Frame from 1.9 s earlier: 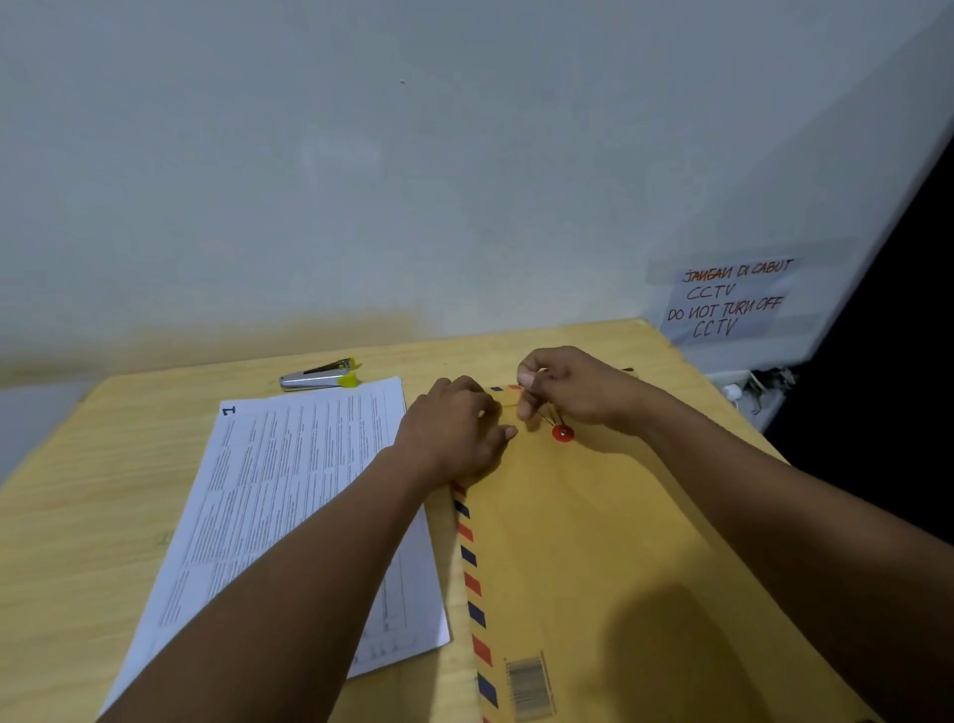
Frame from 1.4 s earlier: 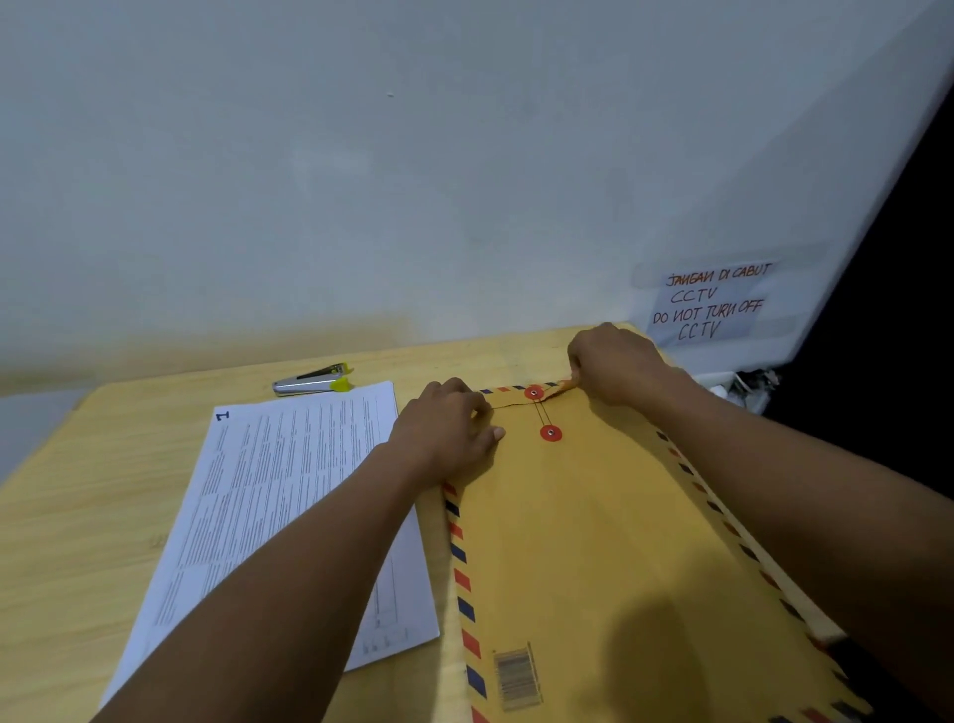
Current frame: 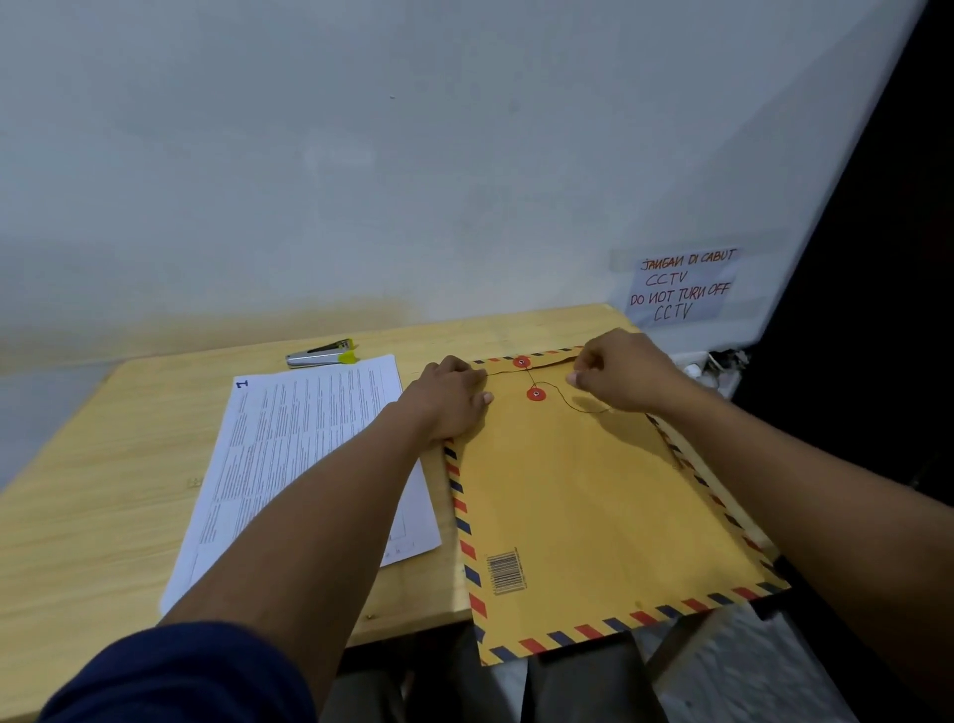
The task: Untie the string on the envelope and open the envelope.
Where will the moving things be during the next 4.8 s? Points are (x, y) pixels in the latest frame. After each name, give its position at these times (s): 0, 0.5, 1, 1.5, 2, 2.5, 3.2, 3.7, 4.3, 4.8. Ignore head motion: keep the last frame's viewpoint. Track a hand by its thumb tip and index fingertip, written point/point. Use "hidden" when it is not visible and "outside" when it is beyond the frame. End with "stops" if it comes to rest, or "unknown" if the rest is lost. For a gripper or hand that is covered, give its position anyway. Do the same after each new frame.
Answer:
yellow string-tie envelope with striped border: (575, 474) (575, 474) (575, 474) (575, 474) (575, 474) (564, 473) (519, 487) (441, 439) (167, 497) (155, 431)
left hand: (489, 391)/(481, 369) (486, 393)/(480, 369) (488, 391)/(481, 369) (488, 391)/(481, 369) (489, 391)/(481, 367) (487, 397)/(473, 355) (410, 331)/(418, 330) (315, 210)/(317, 218) (265, 258)/(284, 252) (327, 356)/(289, 342)
right hand: (565, 377)/(577, 382) (554, 384)/(544, 385) (559, 377)/(561, 388) (537, 365)/(530, 370) (556, 409)/(556, 421) (597, 345)/(597, 329) (559, 294)/(539, 292) (519, 183)/(490, 179) (322, 334)/(345, 368) (332, 379)/(319, 383)

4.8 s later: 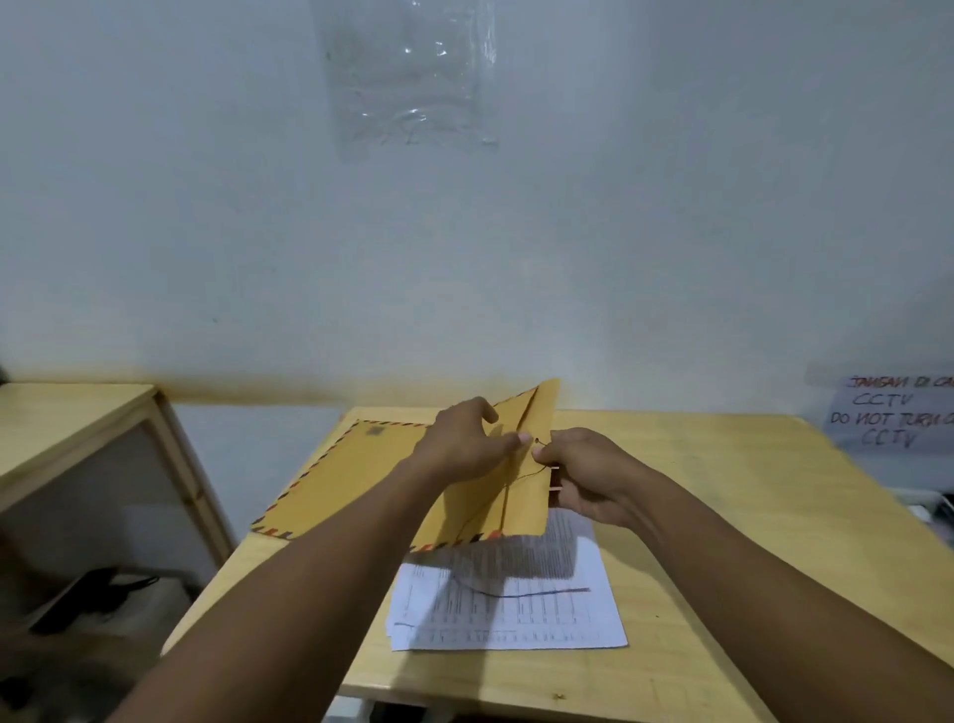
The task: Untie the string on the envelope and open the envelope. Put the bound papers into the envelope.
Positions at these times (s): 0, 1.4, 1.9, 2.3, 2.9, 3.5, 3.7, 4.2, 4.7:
yellow string-tie envelope with striped border: (400, 474) (370, 478) (329, 486) (335, 486) (346, 494) (336, 482) stops
stapled white printed papers: (504, 566) (504, 566) (509, 537) (503, 557) (505, 596) (632, 504) (667, 450) (657, 521) (645, 465)
left hand: (531, 435)/(495, 417) (512, 527)/(440, 425) (467, 547)/(422, 464) (446, 534)/(430, 488) (456, 549)/(431, 476) (470, 535)/(421, 443) (484, 530)/(434, 443) (484, 537)/(436, 444) (480, 538)/(433, 444)
right hand: (532, 456)/(517, 456) (642, 494)/(622, 482) (546, 462)/(539, 465) (539, 488)/(550, 457) (591, 522)/(582, 500) (733, 456)/(700, 434) (768, 434)/(737, 403) (756, 470)/(707, 449) (755, 426)/(714, 405)

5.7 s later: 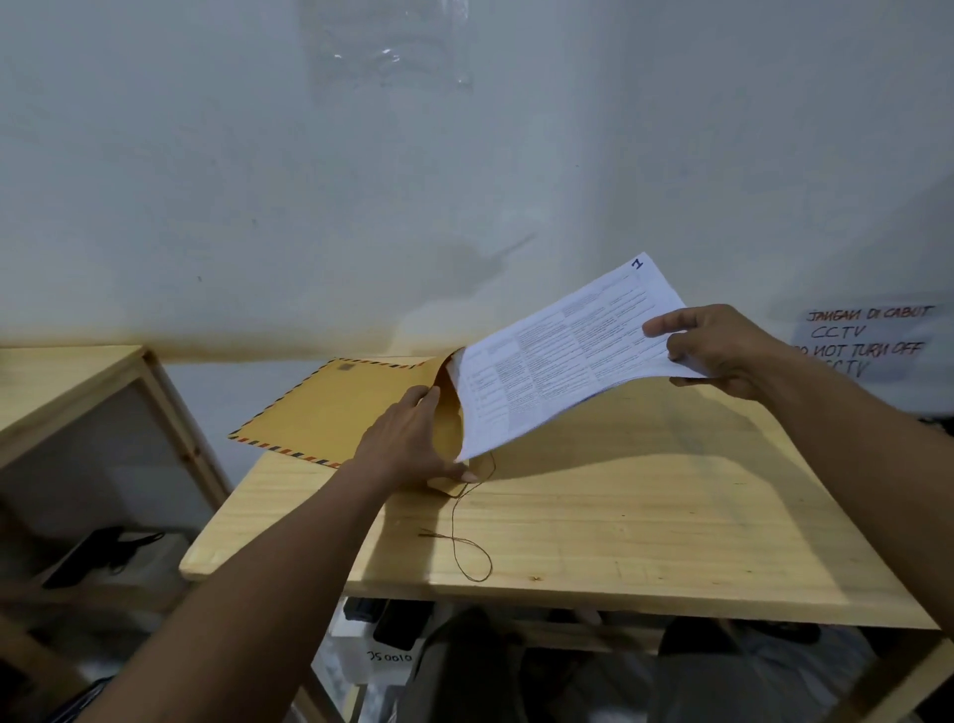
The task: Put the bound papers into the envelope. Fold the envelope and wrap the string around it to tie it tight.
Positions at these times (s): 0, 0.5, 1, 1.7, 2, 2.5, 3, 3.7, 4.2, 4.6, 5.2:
yellow string-tie envelope with striped border: (346, 414) (343, 417) (360, 417) (378, 416) (371, 416) (383, 426) (420, 443) (416, 429) (419, 434) stops
stapled white printed papers: (566, 358) (545, 367) (497, 395) (482, 397) (477, 403) (490, 433) hidden hidden hidden hidden hidden
left hand: (478, 479)/(434, 385) (483, 484)/(442, 382) (503, 481)/(465, 379) (508, 479)/(475, 372) (513, 468)/(463, 385) (494, 477)/(481, 438) (468, 512)/(461, 513) (454, 537)/(424, 460) (453, 522)/(425, 463) stops
right hand: (675, 356)/(647, 338) (655, 369)/(632, 352) (531, 401)/(523, 381) (488, 407)/(496, 399) (537, 364)/(549, 376) (521, 421)/(531, 438) (479, 455)/(484, 456) (436, 469)/(439, 466) (465, 458)/(472, 456) (493, 458)/(493, 458) (484, 528)/(487, 534)

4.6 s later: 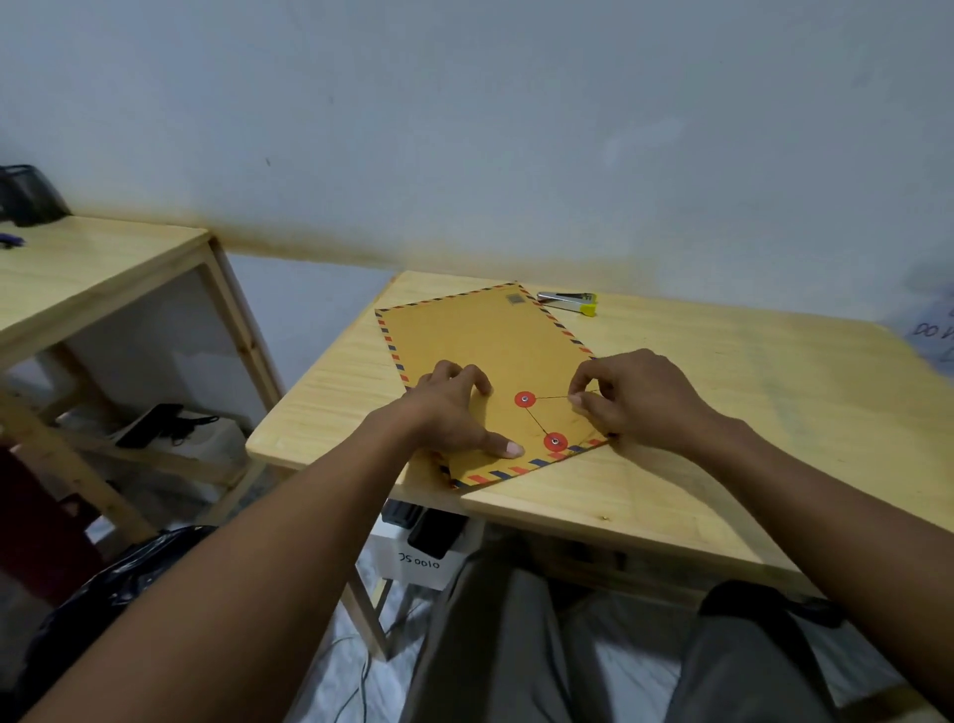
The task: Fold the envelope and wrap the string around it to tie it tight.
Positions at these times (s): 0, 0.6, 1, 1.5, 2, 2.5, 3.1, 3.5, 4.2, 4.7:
left hand: (519, 449)/(491, 384) (522, 450)/(487, 388) (520, 451)/(486, 387) (520, 447)/(489, 386) (521, 449)/(488, 388) (503, 469)/(481, 393) (503, 468)/(482, 392) (537, 444)/(484, 390) (546, 467)/(481, 396) (521, 482)/(480, 399)
right hand: (569, 391)/(568, 391) (555, 460)/(556, 467) (570, 449)/(567, 451) (624, 473)/(621, 472) (566, 479)/(562, 484) (503, 417)/(502, 413) (508, 401)/(514, 399) (515, 399)/(524, 398) (580, 455)/(569, 444) (522, 449)/(518, 451)

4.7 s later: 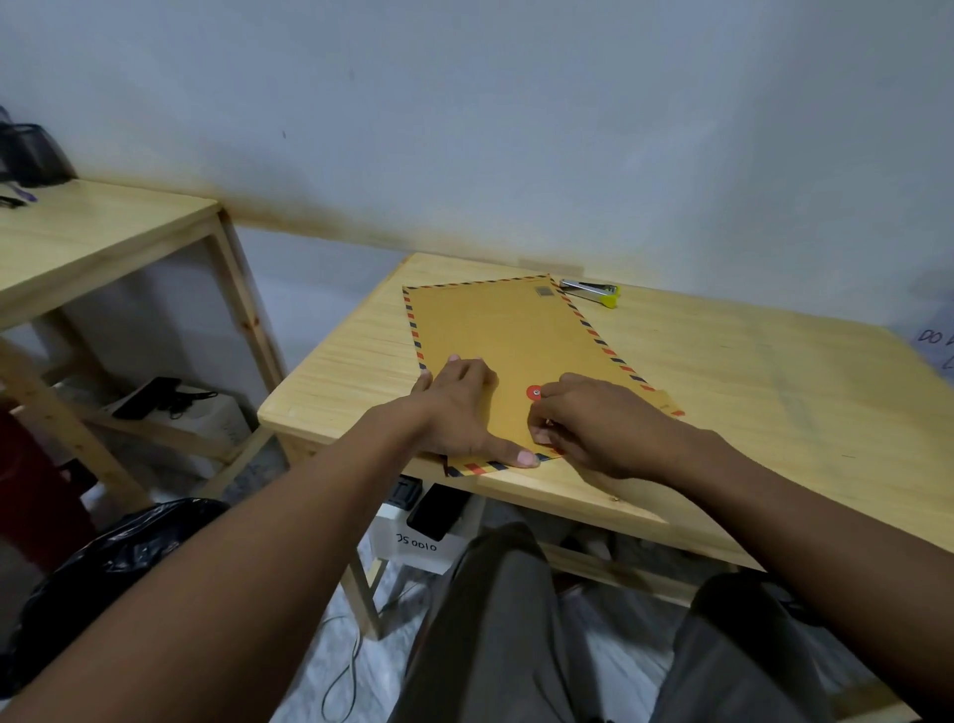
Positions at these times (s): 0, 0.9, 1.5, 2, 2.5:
yellow string-tie envelope with striped border: (508, 349) (508, 367) (670, 239) (785, 308) (746, 376)
left hand: (531, 461)/(491, 380) (462, 502)/(507, 470) (571, 46)/(645, 45) (690, 216)/(701, 190) (680, 329)/(676, 318)
right hand: (534, 428)/(529, 431) (626, 452)/(614, 448) (930, 109)/outside outside (807, 310)/(803, 292)

